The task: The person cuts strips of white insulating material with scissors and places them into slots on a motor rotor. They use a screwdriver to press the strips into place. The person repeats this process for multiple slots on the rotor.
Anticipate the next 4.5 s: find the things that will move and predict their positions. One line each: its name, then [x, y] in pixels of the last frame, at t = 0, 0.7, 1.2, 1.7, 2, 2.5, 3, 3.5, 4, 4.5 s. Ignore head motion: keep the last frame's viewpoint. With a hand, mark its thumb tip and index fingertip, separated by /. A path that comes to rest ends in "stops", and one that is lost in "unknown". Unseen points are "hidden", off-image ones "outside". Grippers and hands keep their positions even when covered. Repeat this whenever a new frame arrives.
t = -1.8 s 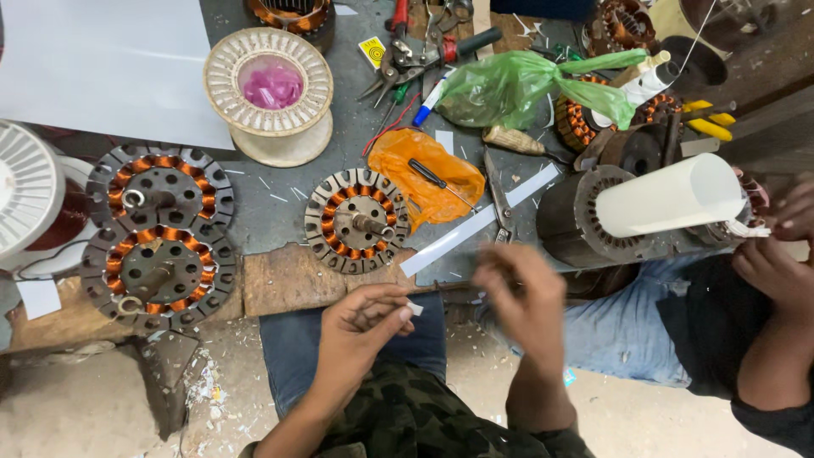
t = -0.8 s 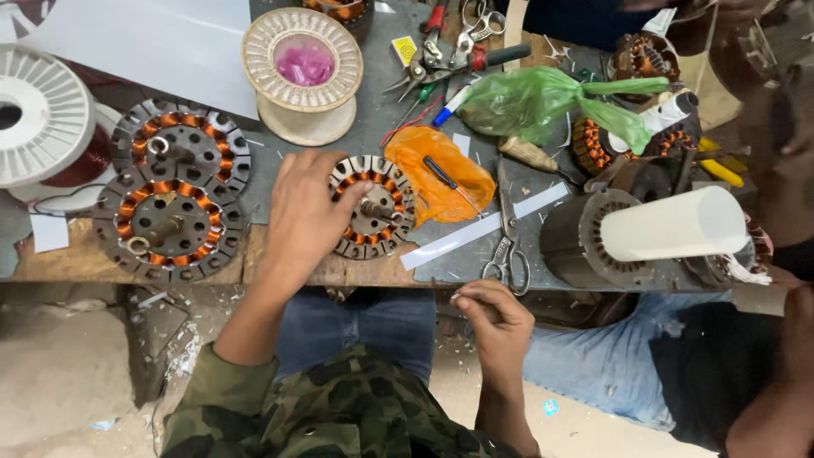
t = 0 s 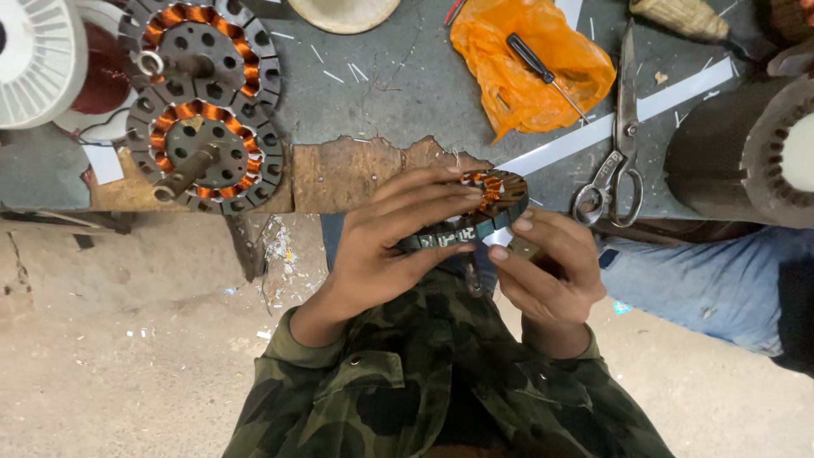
small motor rotor with copper windings: [463, 211] [459, 207] [461, 205] [464, 208] [461, 209] [458, 210] [454, 208] [455, 233] [457, 224] [462, 205]
left hand: [464, 253]/[472, 198] [461, 245]/[471, 194] [457, 236]/[469, 194] [459, 238]/[470, 194] [458, 241]/[467, 196] [457, 245]/[465, 198] [449, 250]/[455, 188] [450, 259]/[448, 212] [462, 257]/[454, 200] [466, 231]/[451, 169]
right hand: [488, 253]/[500, 250] [502, 245]/[502, 232] [487, 234]/[482, 238] [487, 237]/[474, 234] [492, 259]/[479, 233] [490, 255]/[478, 230] [469, 226]/[517, 175] [460, 245]/[489, 230] [476, 234]/[502, 213] [467, 218]/[485, 214]

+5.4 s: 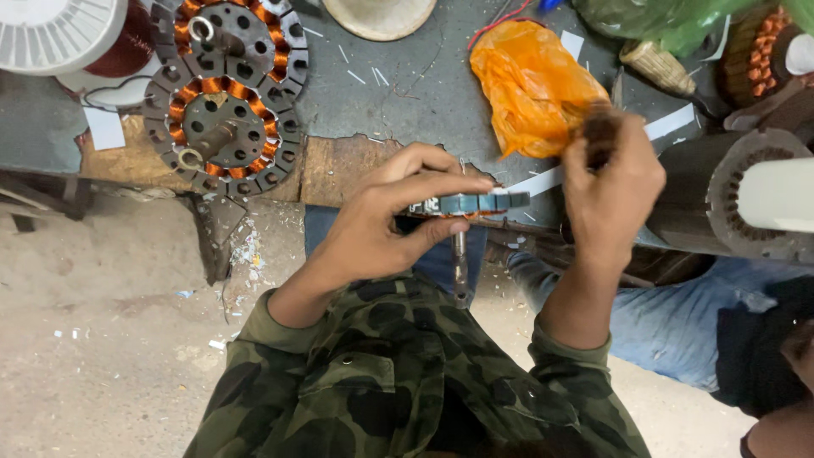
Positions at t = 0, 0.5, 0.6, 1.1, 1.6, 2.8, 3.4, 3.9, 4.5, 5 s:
small motor rotor with copper windings: [460, 204] [466, 203] [466, 203] [467, 206] [468, 204] [455, 179] [442, 136] [454, 136] stops
black-handled screwdriver: [595, 140] [627, 241] [623, 240] [581, 238] [571, 252] [556, 222] [548, 105] [546, 98] stops
silver metal scissors: [617, 92] [617, 92] [617, 92] [617, 92] [617, 92] [617, 92] [610, 139] [605, 172] [637, 258] [508, 270]
long white insulation strip: [651, 131] [651, 131] [651, 131] [651, 131] [651, 131] [651, 131] [651, 131] [651, 131] [613, 165] [610, 154]
left hand: [463, 232]/[487, 183] [469, 232]/[486, 188] [471, 230]/[486, 187] [469, 230]/[488, 189] [471, 227]/[481, 189] [458, 189]/[462, 147] [423, 113]/[408, 64] [463, 231]/[486, 208] [504, 240]/[513, 224] [515, 218]/[519, 193]
right hand: [581, 138]/[600, 127] [605, 235]/[652, 222] [597, 234]/[651, 224] [550, 224]/[615, 220] [544, 235]/[598, 244] [529, 216]/[556, 235] [584, 148]/[600, 124] [585, 222]/[617, 180] [593, 291]/[653, 257] [487, 338]/[497, 271]

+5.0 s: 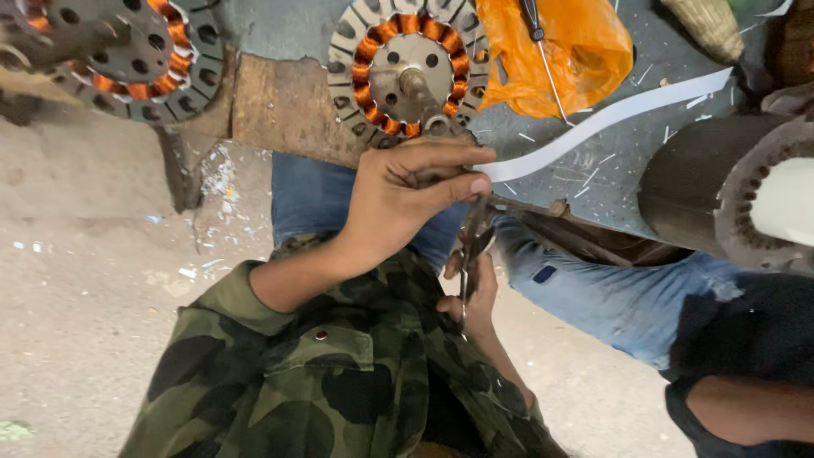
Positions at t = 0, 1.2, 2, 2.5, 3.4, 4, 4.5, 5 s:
small motor rotor with copper windings: [410, 74] [410, 74] [410, 74] [410, 74] [410, 74] [410, 74] [404, 61] [409, 161]
silver metal scissors: [476, 235] [493, 202] [480, 204] [602, 200] [615, 122] [609, 128] stops
long white insulation strip: [602, 118] [602, 135] stops
small white insulation piece: hidden [477, 166] [462, 164] [445, 177] [420, 195] [460, 199] [511, 210] [454, 225]
left hand: [475, 184]/[485, 154] [470, 175]/[485, 143] [464, 175]/[469, 132] [435, 205]/[451, 187] [408, 197]/[420, 179] [389, 182]/[388, 167] [403, 41]/outside [392, 200]/[396, 119]
right hand: [439, 306]/[464, 235] [457, 276]/[486, 192] [426, 255]/[474, 191] [529, 219]/[621, 185] [567, 173]/[636, 116] [468, 215]/[476, 205] [513, 216]/[534, 211] [458, 234]/[476, 235]

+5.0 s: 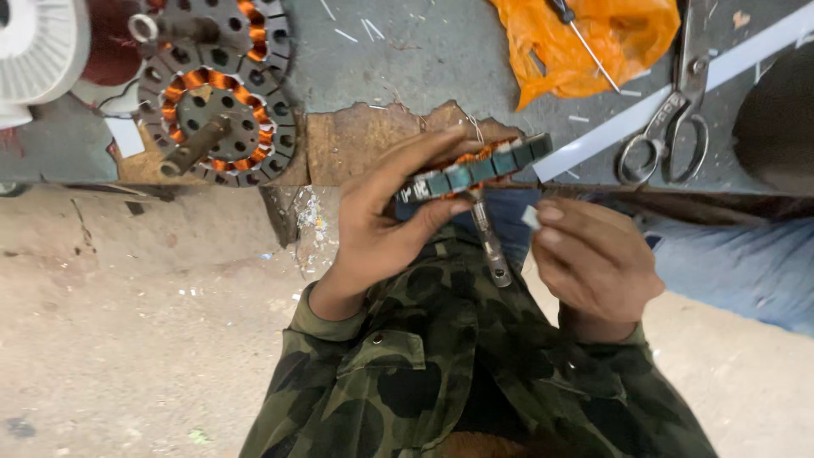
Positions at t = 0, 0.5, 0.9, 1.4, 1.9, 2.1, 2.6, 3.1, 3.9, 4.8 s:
small motor rotor with copper windings: [473, 169] [488, 188] [494, 190] [495, 189] [497, 182] [498, 183] [497, 179] [497, 184] [483, 201] [476, 194]
small white insulation piece: [530, 218] [511, 221] [523, 229] [521, 227] [527, 218] [526, 216] [519, 210] hidden hidden hidden
left hand: [464, 207]/[454, 135] [478, 230]/[478, 171] [493, 239]/[490, 182] [492, 233]/[497, 179] [491, 223]/[502, 171] [498, 224]/[504, 171] [495, 221]/[499, 167] [491, 233]/[502, 173] [493, 239]/[476, 165] [478, 244]/[469, 195]
right hand: [537, 225]/[554, 223] [504, 229]/[517, 228] [522, 237]/[532, 236] [520, 222]/[530, 222] [521, 228]/[517, 216] [516, 217]/[510, 210] [516, 222]/[506, 204] [526, 242]/[514, 210] [506, 217]/[536, 180] [507, 225]/[531, 199]

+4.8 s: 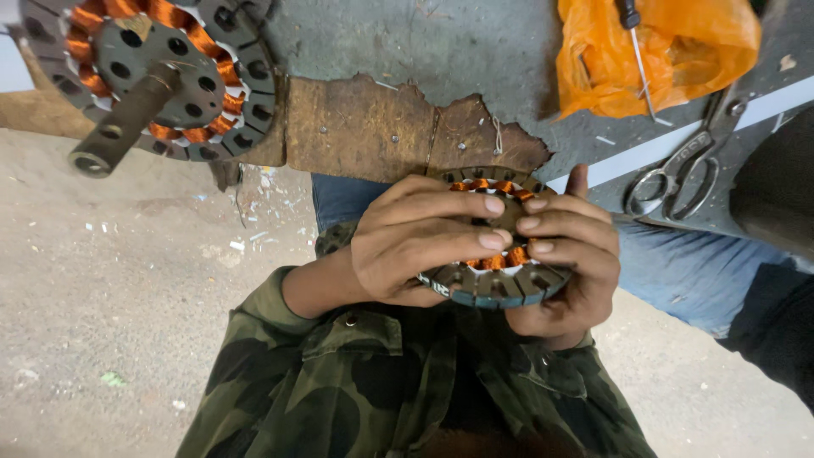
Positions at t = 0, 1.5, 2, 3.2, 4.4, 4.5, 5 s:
small motor rotor with copper windings: [496, 238] [498, 84] [498, 84] [498, 84] [498, 84] [498, 84] [490, 80]
silver metal scissors: [717, 125] [728, 183] [547, 253] [700, 207] [715, 140] stops
long white insulation strip: [687, 137] [687, 137] [734, 134] [695, 130] stops
small white insulation piece: hidden hidden hidden [557, 199] [545, 217] [561, 225] hidden
left hand: [479, 278]/[487, 238] [527, 218]/[560, 200] [582, 212]/[599, 188] [546, 206]/[559, 183] [519, 244]/[543, 229] [505, 214]/[520, 197] [511, 160]/[548, 116]
right hand: [513, 263]/[545, 242] [660, 250]/[702, 247] [503, 287]/[537, 234] [598, 241]/[696, 189] [560, 226]/[565, 216] [563, 225]/[568, 218] [564, 197]/[572, 192]

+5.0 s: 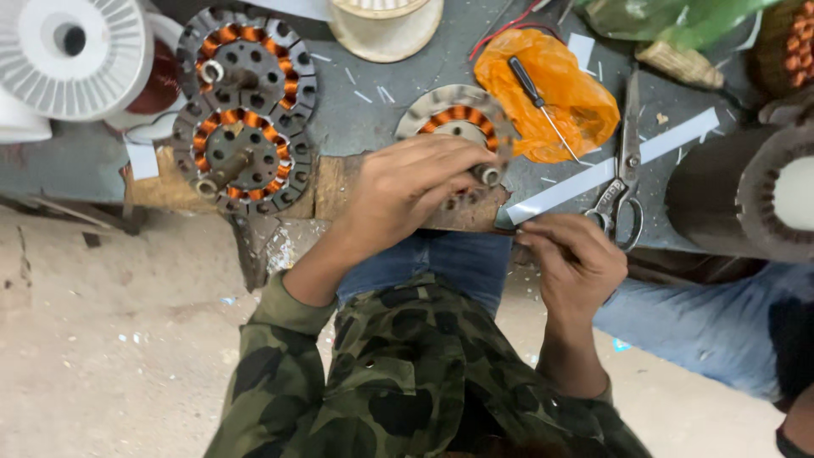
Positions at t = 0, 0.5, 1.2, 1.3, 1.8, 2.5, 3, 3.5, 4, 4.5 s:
silver metal scissors: [627, 172] [627, 172] [627, 172] [627, 172] [627, 172] [667, 269] [544, 293] [545, 257] [664, 228] [638, 181]
long white insulation strip: [612, 168] [612, 168] [612, 168] [612, 168] [612, 168] [629, 189] [642, 188] [641, 196] [630, 185] [630, 185]
small white insulation piece: hidden hidden hidden hidden hidden hidden hidden [543, 225] [529, 248] [505, 272]
left hand: [473, 189]/[486, 150] [474, 186]/[476, 157] [472, 186]/[475, 154] [474, 184]/[476, 152] [484, 270]/[495, 254] [512, 249]/[531, 241] [546, 235]/[550, 214] [542, 232]/[541, 206] [520, 256]/[527, 237] [495, 276]/[500, 259]
right hand: [533, 229]/[536, 221] [498, 187]/[500, 173] [483, 198]/[491, 179] [487, 197]/[490, 180] [607, 226]/[628, 202] [614, 307]/[674, 267] [516, 347]/[531, 278] [506, 304]/[538, 248] [595, 272]/[665, 222] [582, 246]/[602, 217]

